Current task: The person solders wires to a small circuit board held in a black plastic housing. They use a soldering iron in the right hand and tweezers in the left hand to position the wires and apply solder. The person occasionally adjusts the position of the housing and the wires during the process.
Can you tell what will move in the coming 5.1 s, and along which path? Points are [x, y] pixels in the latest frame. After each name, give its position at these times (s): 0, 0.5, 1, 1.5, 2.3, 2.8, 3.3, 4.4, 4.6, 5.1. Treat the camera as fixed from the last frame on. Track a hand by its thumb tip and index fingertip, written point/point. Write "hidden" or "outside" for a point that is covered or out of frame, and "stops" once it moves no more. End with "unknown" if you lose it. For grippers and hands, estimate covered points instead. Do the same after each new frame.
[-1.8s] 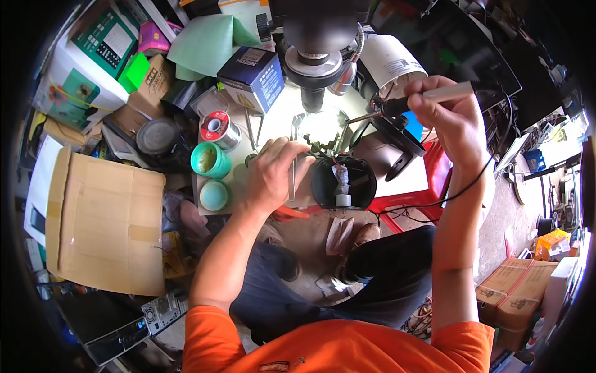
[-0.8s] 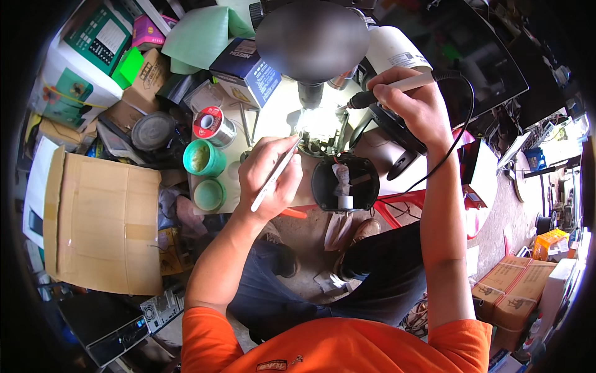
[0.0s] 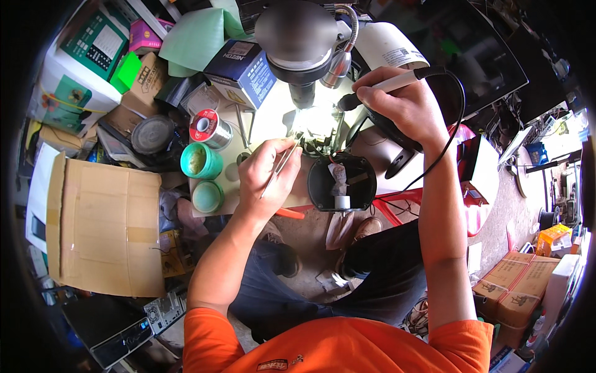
right hand: [362, 94]/[356, 89] [358, 97]/[353, 91] [357, 97]/[353, 93] [354, 106]/[350, 99] [355, 105]/[351, 99] [358, 106]/[354, 99] [355, 104]/[352, 98] [358, 102]/[353, 96] [358, 104]/[352, 97] [356, 107]/[353, 100]

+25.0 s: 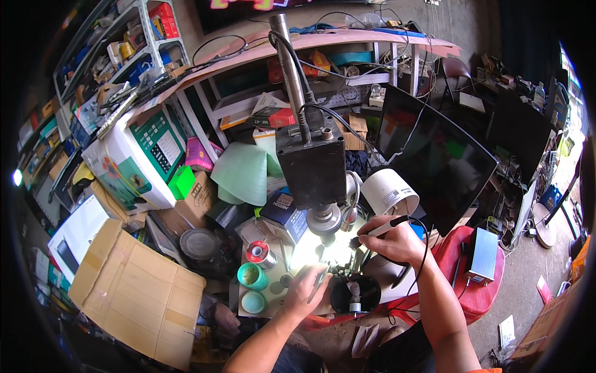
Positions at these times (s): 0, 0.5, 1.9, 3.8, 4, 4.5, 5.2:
soldering iron with gray handle: [371, 234] [371, 233] [383, 231] [380, 228] [379, 229] [379, 231] [378, 235]
metal tweezers: [319, 283] [318, 284] [291, 271] stops
left hand: [328, 277]/[324, 268] [328, 276]/[323, 270] [311, 266]/[307, 259] stops
right hand: [364, 242]/[363, 235] [365, 240]/[364, 234] [374, 232]/[372, 228] [363, 232]/[368, 228] [363, 233]/[367, 228] [363, 236]/[365, 229] [366, 243]/[365, 236]

